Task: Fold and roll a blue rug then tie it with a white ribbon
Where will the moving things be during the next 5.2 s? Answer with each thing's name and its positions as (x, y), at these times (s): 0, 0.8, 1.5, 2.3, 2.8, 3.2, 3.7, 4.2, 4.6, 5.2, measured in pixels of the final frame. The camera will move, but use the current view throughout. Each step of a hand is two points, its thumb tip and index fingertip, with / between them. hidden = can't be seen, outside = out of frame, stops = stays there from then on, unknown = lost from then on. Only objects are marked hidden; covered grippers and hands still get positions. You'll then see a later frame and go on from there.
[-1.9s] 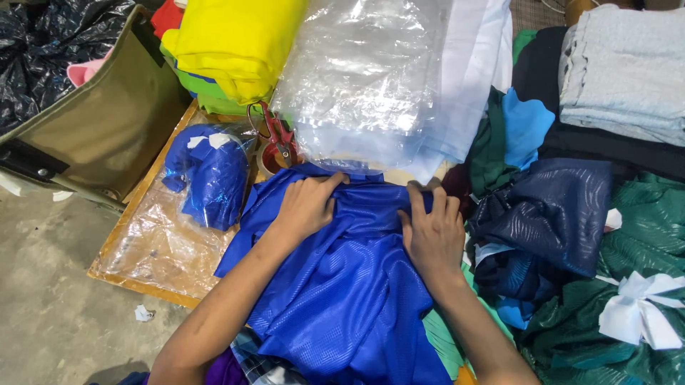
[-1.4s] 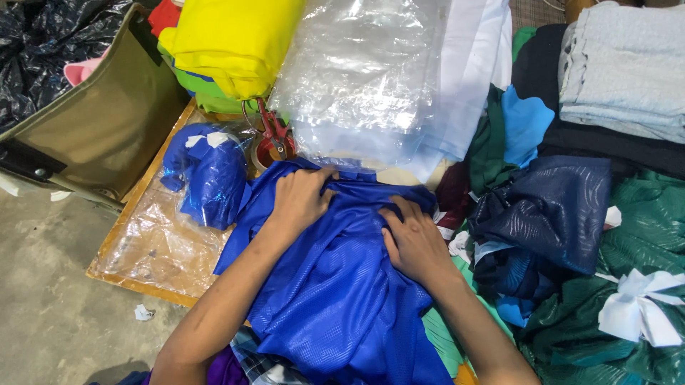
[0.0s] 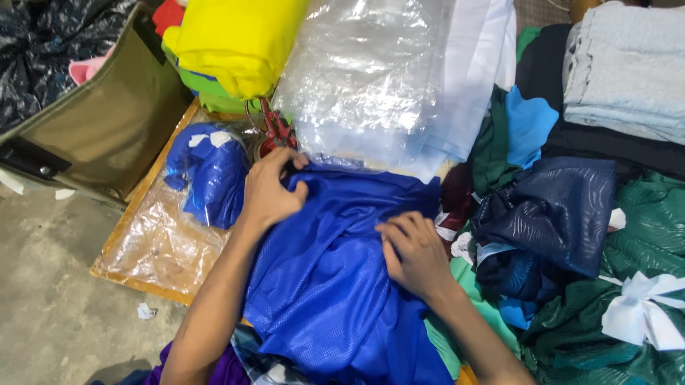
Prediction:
left hand: (307, 185)/(305, 166) (368, 250)/(378, 203) (357, 234)/(376, 199) (357, 225)/(376, 201) (352, 204)/(366, 184) (347, 203)/(361, 181) (340, 198)/(354, 186) (295, 182)/(313, 163) (294, 186)/(291, 156) (305, 196)/(307, 162)
right hand: (384, 239)/(378, 232) (348, 358)/(359, 302) (365, 363)/(368, 322) (389, 246)/(400, 216) (383, 232)/(384, 210) (385, 225)/(398, 188) (372, 232)/(369, 213) (370, 236)/(368, 214) (368, 235)/(363, 216) (366, 239)/(359, 220)

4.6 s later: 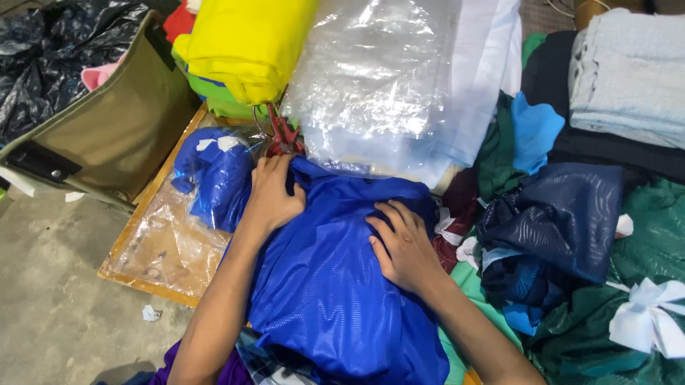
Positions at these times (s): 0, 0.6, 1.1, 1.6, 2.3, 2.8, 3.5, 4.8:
shiny royal blue fabric: (340, 274) (343, 276) (343, 276) (339, 269) (324, 277) (361, 286) (361, 281) (358, 275)
left hand: (299, 190)/(296, 160) (309, 200)/(312, 166) (316, 206)/(310, 174) (303, 177)/(282, 155) (197, 230)/(220, 202) (383, 291)/(403, 260) (330, 238)/(357, 210) (358, 217)/(364, 191)
right hand: (372, 239)/(367, 220) (370, 243)/(363, 224) (371, 243)/(370, 210) (370, 242)/(375, 217) (368, 238)/(369, 211) (377, 268)/(394, 212) (475, 257)/(443, 207) (476, 250)/(471, 196)

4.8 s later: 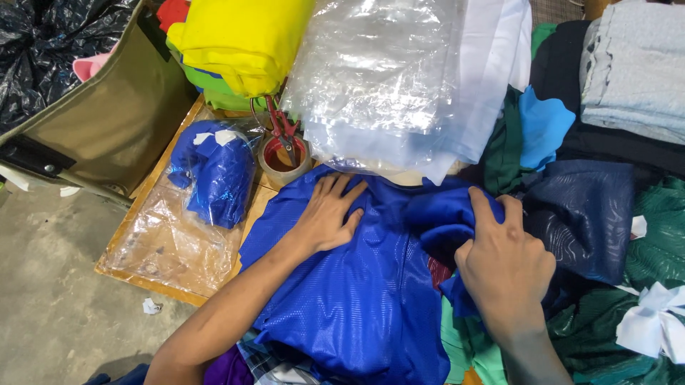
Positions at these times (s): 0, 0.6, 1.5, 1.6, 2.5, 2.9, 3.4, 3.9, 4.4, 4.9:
shiny royal blue fabric: (359, 273) (359, 277) (360, 270) (359, 271) (359, 267) (360, 267) (360, 266) (360, 269) (359, 270) (351, 290)
left hand: (360, 213)/(366, 186) (360, 200)/(374, 186) (375, 204)/(361, 193) (370, 201)/(364, 193) (349, 240)/(354, 214) (345, 235)/(351, 209) (335, 234)/(340, 216) (331, 238)/(340, 222) (317, 219)/(323, 210) (335, 210)/(337, 214)
right hand: (481, 250)/(476, 193) (420, 254)/(391, 219) (376, 243)/(397, 196) (367, 254)/(391, 192) (404, 225)/(388, 200) (367, 242)/(399, 176) (404, 221)/(394, 192) (381, 243)/(377, 217) (431, 228)/(438, 217) (376, 335)/(384, 344)

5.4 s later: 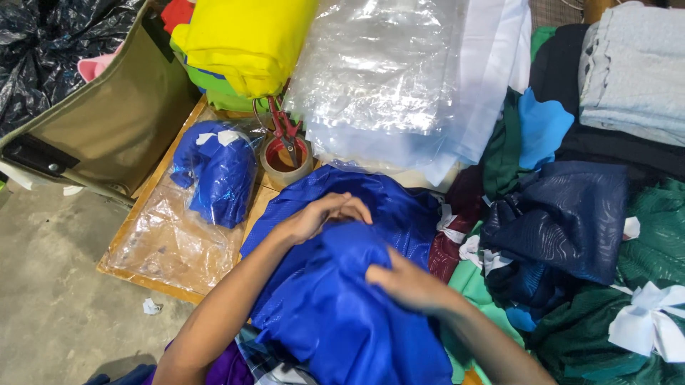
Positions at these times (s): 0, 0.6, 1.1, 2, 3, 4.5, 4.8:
left hand: (350, 194)/(369, 223) (369, 210)/(363, 220) (349, 270)/(373, 208) (365, 222)/(368, 198) (323, 312)/(326, 293) (334, 198)/(338, 189) (325, 200)/(331, 187)
right hand: (364, 274)/(355, 243) (391, 229)/(392, 223) (401, 210)/(396, 205) (365, 289)/(380, 270) outside/(372, 371) (408, 213)/(413, 209) (400, 224)/(400, 215)

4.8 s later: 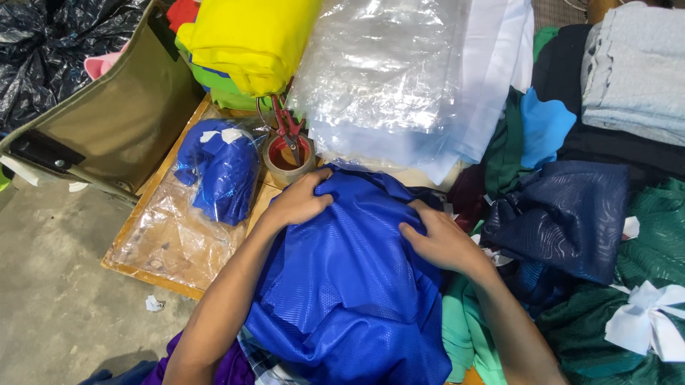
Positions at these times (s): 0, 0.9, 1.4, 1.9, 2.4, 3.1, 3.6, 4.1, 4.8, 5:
left hand: (327, 197)/(334, 185) (335, 189)/(331, 188) (329, 182)/(322, 180) (331, 179)/(326, 178) (329, 187)/(326, 178) (331, 188)/(330, 174) (333, 184)/(333, 171) (333, 185)/(333, 174) (336, 182)/(331, 176) (329, 183)/(327, 174)
right hand: (401, 222)/(402, 213) (410, 215)/(415, 189) (416, 199)/(420, 189) (425, 196)/(429, 190) (413, 202)/(423, 182) (339, 352)/(334, 331) unknown

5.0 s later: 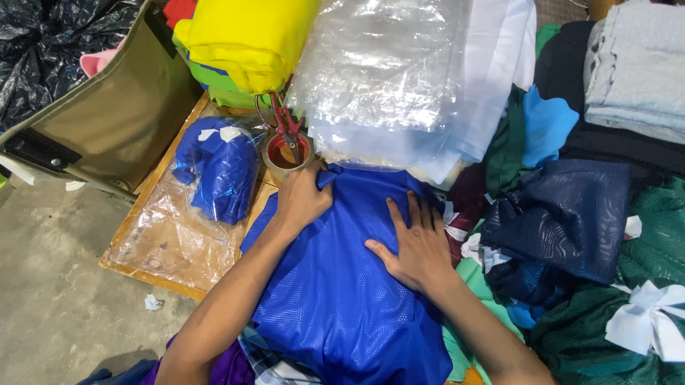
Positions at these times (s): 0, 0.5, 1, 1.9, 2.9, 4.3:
left hand: (330, 183)/(328, 174) (337, 178)/(331, 168) (338, 174)/(330, 169) (370, 226)/(379, 197) (371, 221)/(379, 198) (298, 280)/(295, 235)
right hand: (368, 244)/(393, 200) (374, 229)/(405, 192) (372, 230)/(399, 195) (357, 253)/(385, 203) (362, 255)/(387, 209) (397, 318)/(420, 273)

